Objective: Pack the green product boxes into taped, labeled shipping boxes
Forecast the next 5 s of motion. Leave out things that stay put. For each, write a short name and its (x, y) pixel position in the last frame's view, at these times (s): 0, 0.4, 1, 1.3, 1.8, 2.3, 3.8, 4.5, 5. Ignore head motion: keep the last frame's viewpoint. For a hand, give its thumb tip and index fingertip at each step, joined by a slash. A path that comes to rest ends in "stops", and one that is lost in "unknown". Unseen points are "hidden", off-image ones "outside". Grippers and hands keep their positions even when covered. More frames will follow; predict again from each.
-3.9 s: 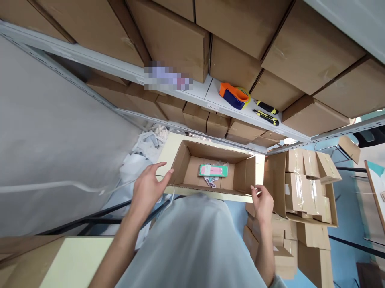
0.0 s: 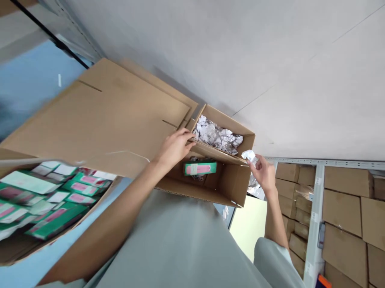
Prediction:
long cardboard shipping box: (205, 178) (202, 176) (204, 178) (205, 179) (205, 181) (200, 176) (198, 200) (244, 274) (265, 284)
crumpled white paper wad: (248, 156) (222, 174) (211, 252) stops
crumpled white paper wad: hidden hidden hidden hidden (234, 142) (232, 171) (203, 195) stops
left hand: (194, 142)/(197, 137) (194, 143)/(196, 138) (193, 143)/(195, 138) (192, 144)/(195, 138) (192, 144)/(195, 139) (193, 145)/(195, 139) (164, 185)/(166, 177) (243, 240)/(241, 225) (270, 252)/(266, 241)
right hand: (248, 160)/(253, 156) (224, 177)/(227, 170) (236, 142)/(238, 138) (225, 138)/(226, 132) (232, 139)/(235, 132) (227, 175)/(233, 168) (225, 235)/(220, 241) outside outside

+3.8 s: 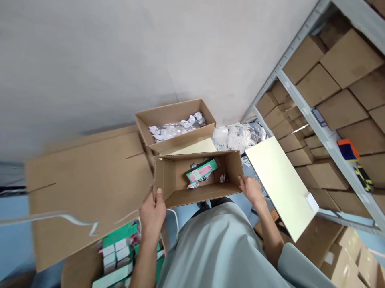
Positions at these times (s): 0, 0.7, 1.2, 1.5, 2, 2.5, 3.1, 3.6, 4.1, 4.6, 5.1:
long cardboard shipping box: (199, 176) (288, 187) (312, 179) (313, 171) (314, 167) (311, 168) (304, 155) (303, 156) (305, 156) (300, 156) (297, 160)
left hand: (158, 189)/(160, 184) (256, 168)/(251, 163) (286, 159)/(280, 157) (286, 152)/(281, 151) (289, 153)/(287, 150) (286, 156)/(287, 152) (284, 158)/(283, 154) (288, 156)/(292, 144) (290, 155)/(299, 145) (285, 151)/(285, 152) (282, 148)/(279, 141)
right hand: (240, 177)/(243, 184) (300, 215)/(296, 223) (317, 208)/(311, 214) (318, 200)/(311, 204) (319, 200)/(312, 206) (318, 202)/(312, 208) (304, 178)/(298, 179) (302, 170)/(310, 174) (299, 170)/(315, 174) (301, 173)/(299, 172) (308, 177)/(306, 182)

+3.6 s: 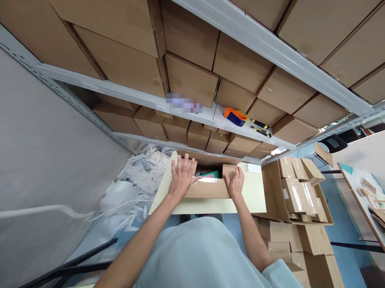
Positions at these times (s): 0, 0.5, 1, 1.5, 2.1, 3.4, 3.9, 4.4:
orange and blue tape dispenser: (236, 117) (236, 117) (236, 117) (236, 117) (236, 117) (224, 182) (224, 188) (225, 197)
left hand: (202, 175)/(192, 158) (202, 172)/(199, 154) (191, 178)/(194, 173) (189, 171)/(181, 160) (188, 171)/(188, 160) (213, 194)/(218, 188) (204, 199)/(205, 178) (195, 208)/(207, 201)
right hand: (225, 173)/(234, 166) (224, 174)/(237, 164) (227, 174)/(226, 172) (236, 168)/(239, 168) (237, 140)/(244, 131) (221, 193)/(222, 183) (215, 201)/(216, 191) (228, 205)/(222, 202)

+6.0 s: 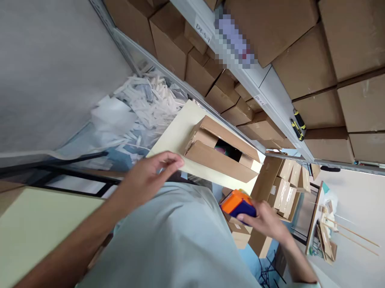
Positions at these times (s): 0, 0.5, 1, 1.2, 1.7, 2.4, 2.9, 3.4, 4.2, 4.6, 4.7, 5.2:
long cardboard shipping box: (223, 150) (223, 150) (223, 150) (223, 150) (223, 150) (223, 150) (221, 153) (220, 153) (213, 151) (216, 153) (217, 153) (229, 156)
orange and blue tape dispenser: (239, 206) (261, 159) (243, 156) (247, 156) (242, 153) (236, 155) (236, 158) (243, 162) (275, 184) (262, 178) (252, 175) (255, 185)
left hand: (190, 163)/(184, 169) (198, 126)/(194, 136) (197, 119)/(193, 130) (196, 122)/(190, 129) (193, 123)/(186, 129) (197, 135)/(193, 138) (204, 141)/(197, 135) (199, 138)/(197, 134) (195, 137)/(194, 133) (199, 140)/(199, 136) (200, 140)/(200, 139) (221, 147)/(214, 133)
right hand: (237, 216)/(245, 218) (261, 166)/(267, 172) (241, 162)/(245, 166) (248, 164)/(251, 167) (241, 158)/(247, 163) (234, 161)/(240, 164) (232, 164)/(238, 166) (231, 166)/(239, 168) (274, 184)/(274, 185) (254, 179)/(258, 183) (246, 177)/(249, 177) (252, 184)/(252, 186)

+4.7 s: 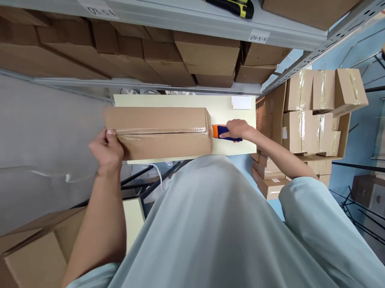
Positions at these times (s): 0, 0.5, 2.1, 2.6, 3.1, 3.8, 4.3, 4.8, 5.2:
orange and blue tape dispenser: (226, 133) (236, 142) outside stops
left hand: (111, 133)/(120, 129) (114, 129)/(97, 116) (117, 134)/(101, 125) unknown
right hand: (218, 139)/(228, 136) (229, 143)/(238, 144) (205, 128)/(211, 107) (199, 127)/(214, 117) (203, 123)/(218, 111) (185, 112)/(201, 97) (189, 119)/(195, 112) unknown

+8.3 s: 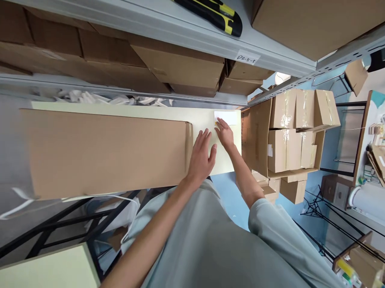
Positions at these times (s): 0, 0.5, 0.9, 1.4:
white shipping label: (226, 118) (226, 118) (226, 117) (245, 117)
left hand: (216, 145)/(214, 130) (222, 150)/(220, 138) (223, 140)/(220, 128) (228, 127)/(233, 117)
right hand: (215, 127)/(213, 122) (216, 125)/(212, 124) (226, 118)/(225, 119) (255, 115)/(253, 117)

